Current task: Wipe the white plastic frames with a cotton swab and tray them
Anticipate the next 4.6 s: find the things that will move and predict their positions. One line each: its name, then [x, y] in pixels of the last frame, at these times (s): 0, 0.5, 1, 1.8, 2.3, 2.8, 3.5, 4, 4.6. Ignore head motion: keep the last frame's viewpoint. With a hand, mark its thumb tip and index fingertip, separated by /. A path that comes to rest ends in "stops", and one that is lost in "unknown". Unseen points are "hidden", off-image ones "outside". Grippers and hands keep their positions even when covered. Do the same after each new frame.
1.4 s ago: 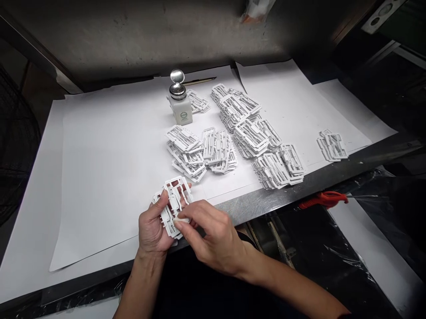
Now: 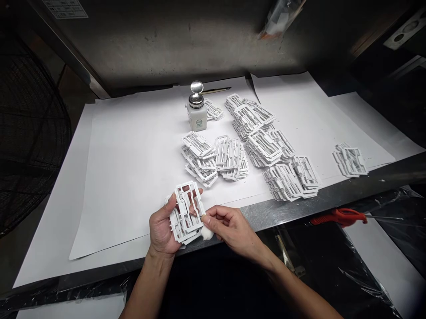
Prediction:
small bunch of white plastic frames: [186, 213] [181, 219] [187, 222] [182, 211] [179, 209] [179, 209] [179, 209] [183, 217] [171, 207]
white cotton swab wad: [207, 232] [203, 245] [189, 195] [207, 221] [206, 214] [197, 222] [208, 208] [182, 188] hidden
left hand: [177, 194]/[194, 189] [180, 199]/[186, 189] [178, 201]/[187, 192] [172, 195]/[182, 186] [168, 193]/[178, 184] [170, 193]/[181, 184] [163, 192]/[178, 185] [170, 193]/[185, 188] [155, 188]/[170, 184]
right hand: [203, 219]/[203, 226] [198, 247]/[203, 250] [191, 198]/[187, 191] [203, 226]/[199, 223] [206, 216]/[202, 210] [196, 229]/[191, 226] [210, 211]/[206, 206] [184, 193]/[180, 191] [192, 217]/[196, 227]

